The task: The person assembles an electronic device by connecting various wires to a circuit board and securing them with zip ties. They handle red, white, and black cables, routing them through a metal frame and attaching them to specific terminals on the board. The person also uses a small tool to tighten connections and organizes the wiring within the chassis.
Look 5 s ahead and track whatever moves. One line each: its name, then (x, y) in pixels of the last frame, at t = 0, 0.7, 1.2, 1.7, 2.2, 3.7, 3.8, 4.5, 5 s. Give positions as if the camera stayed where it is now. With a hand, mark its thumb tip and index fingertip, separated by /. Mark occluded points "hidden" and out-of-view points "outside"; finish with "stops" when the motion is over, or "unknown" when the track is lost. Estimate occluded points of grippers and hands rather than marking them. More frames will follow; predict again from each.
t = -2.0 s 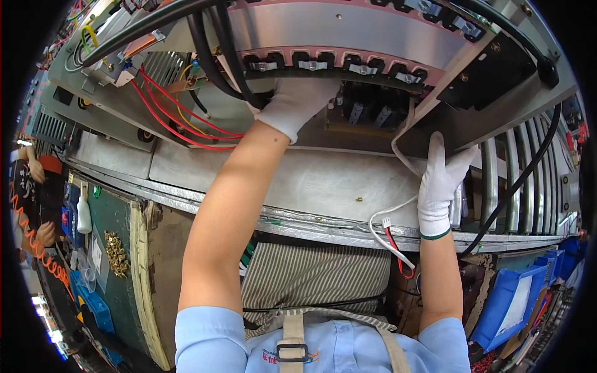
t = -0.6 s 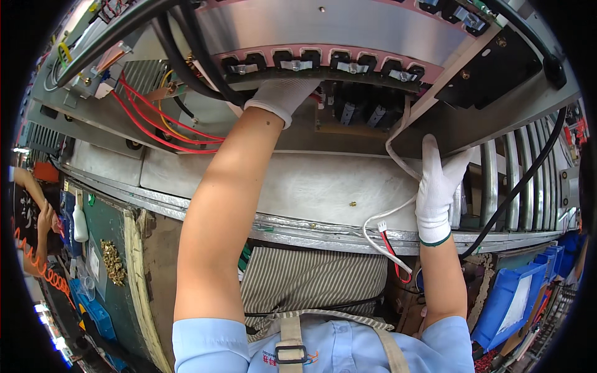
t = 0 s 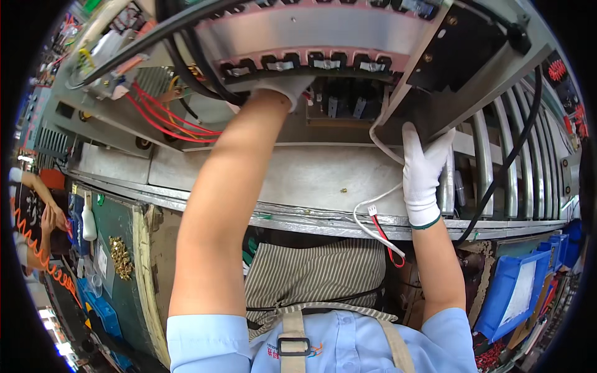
red wires with purple terminals: (191, 135) (202, 156) (202, 152) (189, 146) (187, 140) (204, 142) (196, 143) (190, 139) (185, 138)
left hand: (320, 64)/(315, 39) (312, 132)/(325, 119) (316, 88)/(311, 82) (318, 63)/(312, 45) (320, 65)/(312, 52) (335, 123)/(338, 119) (318, 99)/(319, 96) (312, 69)/(313, 56) (309, 74)/(314, 61)
right hand: (409, 125)/(433, 108) (375, 133)/(375, 109) (353, 122)/(349, 106) (352, 123)/(348, 108) (353, 122)/(349, 108) (365, 123)/(361, 115) (384, 120)/(389, 99) (413, 119)/(414, 98) (408, 119)/(409, 98)

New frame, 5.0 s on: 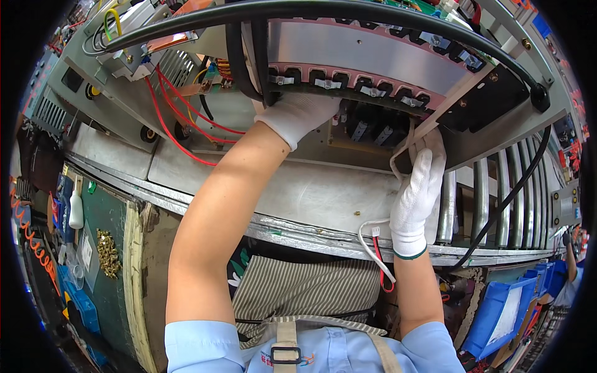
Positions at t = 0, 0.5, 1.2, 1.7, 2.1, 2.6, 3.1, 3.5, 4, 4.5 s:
red wires with purple terminals: (203, 140) (204, 140) (199, 140) (200, 141) (227, 155) stops
white-sleeved cable with red end and white plug: (381, 221) (381, 221) (381, 221) (381, 221) (381, 221) (350, 280) (327, 284) (217, 352) hidden (479, 177)
left hand: (332, 93)/(338, 79) (339, 96)/(342, 88) (327, 88)/(323, 65) (326, 96)/(317, 78) (334, 119)/(337, 99) (335, 297)/(330, 295) (300, 327)/(289, 317) outside/(173, 362) unknown
right hand: (428, 152)/(428, 131) (419, 150)/(427, 131) (413, 149)/(424, 128) (415, 155)/(424, 132) (425, 165)/(420, 147) (380, 245)/(382, 197) (348, 262)/(347, 228) (297, 331)/(275, 317) outside (474, 152)/(449, 169)

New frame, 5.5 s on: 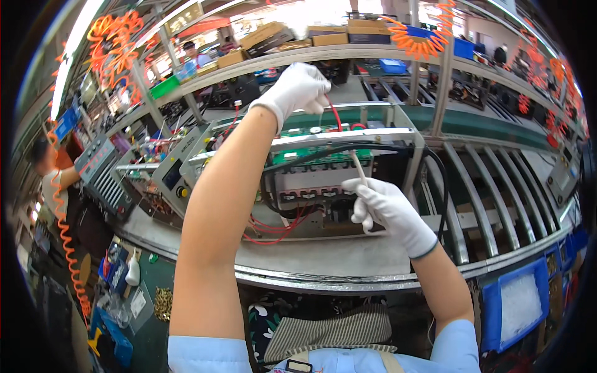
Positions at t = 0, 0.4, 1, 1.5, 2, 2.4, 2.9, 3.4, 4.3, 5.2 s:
white-sleeved cable with red end and white plug: (356, 163) (299, 110) (308, 112) (308, 140) (309, 140) (318, 138) (312, 145) (335, 140) (355, 142) (359, 191)
thick black power cable: (317, 155) (317, 155) (317, 155) (317, 155) (317, 155) (309, 142) (288, 157) (317, 155) (348, 151) (346, 144)
left hand: (324, 90)/(320, 92) outside (215, 109)/(215, 108) (199, 137)/(203, 132) (312, 182)/(310, 130) (309, 159)/(306, 137) (305, 161)/(295, 145) (311, 173)/(316, 138) (344, 160)/(337, 140) (325, 149)/(324, 128)
right hand: (357, 185)/(347, 186) (391, 139)/(392, 114) (343, 119)/(346, 123) (340, 152)/(348, 145) (354, 172)/(334, 130) (353, 155)/(338, 137) (340, 158)/(336, 147) (338, 154)/(338, 148) (361, 164)/(365, 153) (520, 280)/(521, 280)

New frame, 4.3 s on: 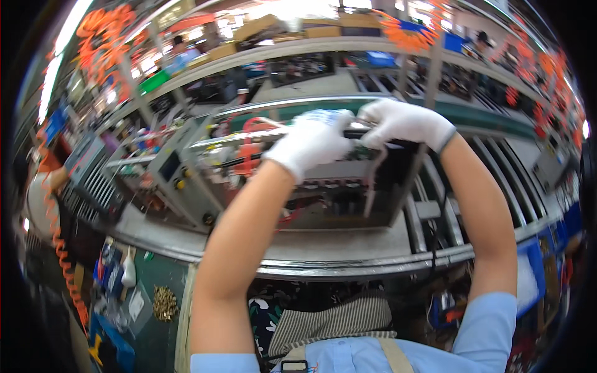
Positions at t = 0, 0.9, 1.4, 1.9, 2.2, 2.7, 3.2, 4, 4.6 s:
white-sleeved cable with red end and white plug: (354, 128) (357, 176) (356, 146) (331, 149) (331, 149) (331, 149) (331, 149) (331, 149) (345, 147)
thick black power cable: (354, 133) (344, 128) (350, 140) (310, 158) (310, 158) (310, 158) (310, 158) (310, 158) (353, 147)
bunch of white zip ties: hidden hidden (512, 263) (547, 261) (424, 250) (338, 251) (354, 257) (344, 224) (331, 180)
single white zip tie: hidden hidden hidden hidden hidden hidden (354, 243) (377, 209) (366, 159)
left hand: (346, 144)/(338, 126) (327, 134)/(325, 115) (344, 145)/(342, 117) (376, 280)/(389, 256) (411, 278)/(420, 243) (348, 260)/(348, 269) (360, 266)/(364, 271) (345, 233)/(352, 232) (341, 148)/(353, 147)
right hand: (364, 148)/(366, 137) (515, 256)/(516, 257) (507, 264)/(505, 260) (562, 244)/(563, 236) (421, 245)/(413, 235) (347, 249)/(342, 233) (365, 258)/(363, 247) (381, 211)/(381, 204) (362, 155)/(365, 172)

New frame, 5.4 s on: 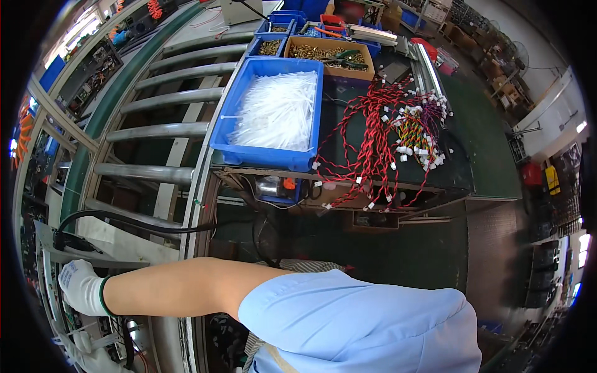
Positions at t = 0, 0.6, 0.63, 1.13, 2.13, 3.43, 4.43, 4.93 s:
white-sleeved cable with red end and white plug: (68, 294) (63, 287) (62, 287) (68, 321) (65, 311) (59, 305) (60, 308) (61, 311)
thick black power cable: (67, 312) (69, 308) (69, 307) (69, 307) (68, 321) (80, 344) (69, 319) (70, 321)
bunch of white zip ties: (92, 335) (88, 330) (91, 333) (91, 345) (92, 350) (62, 324) (72, 304) (65, 299)
single white zip tie: hidden hidden hidden hidden (54, 307) (48, 304) (45, 294) (50, 300)
left hand: (79, 334)/(57, 320) (71, 325)/(65, 310) (64, 323)/(60, 311) unknown
right hand: (74, 296)/(77, 291) (41, 284)/(40, 276) unknown

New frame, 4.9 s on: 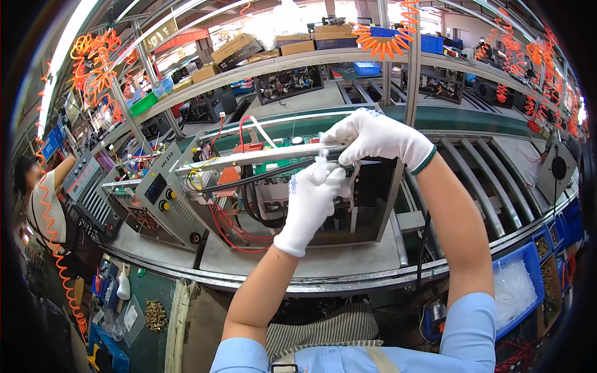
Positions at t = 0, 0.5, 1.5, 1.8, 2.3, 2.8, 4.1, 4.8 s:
white-sleeved cable with red end and white plug: (300, 152) (299, 154) (290, 151) (290, 152) (292, 150) (273, 155) (266, 146) (258, 155)
thick black power cable: (297, 165) (274, 173) (272, 171) (276, 170) (284, 163) (250, 171) (250, 171) (236, 169)
bunch of white zip ties: (323, 163) (300, 153) (329, 126) (314, 136) (330, 162) (322, 261) (229, 131) (204, 153)
single white zip tie: (331, 151) (339, 153) (333, 146) (329, 151) (327, 154) (312, 183) stops
left hand: (341, 169)/(342, 170) (331, 147)/(337, 155) (336, 131)/(328, 131) (340, 147)/(339, 148) (345, 175)/(345, 177) (320, 274)/(323, 277) (223, 142)/(224, 143) (209, 158)/(213, 153)
right hand: (344, 164)/(324, 142) (346, 163)/(325, 147) (349, 163)/(337, 155) (348, 160)/(326, 144) (347, 159)/(322, 125) (314, 268)/(306, 255) (269, 167)/(268, 144) (273, 172)/(275, 155)

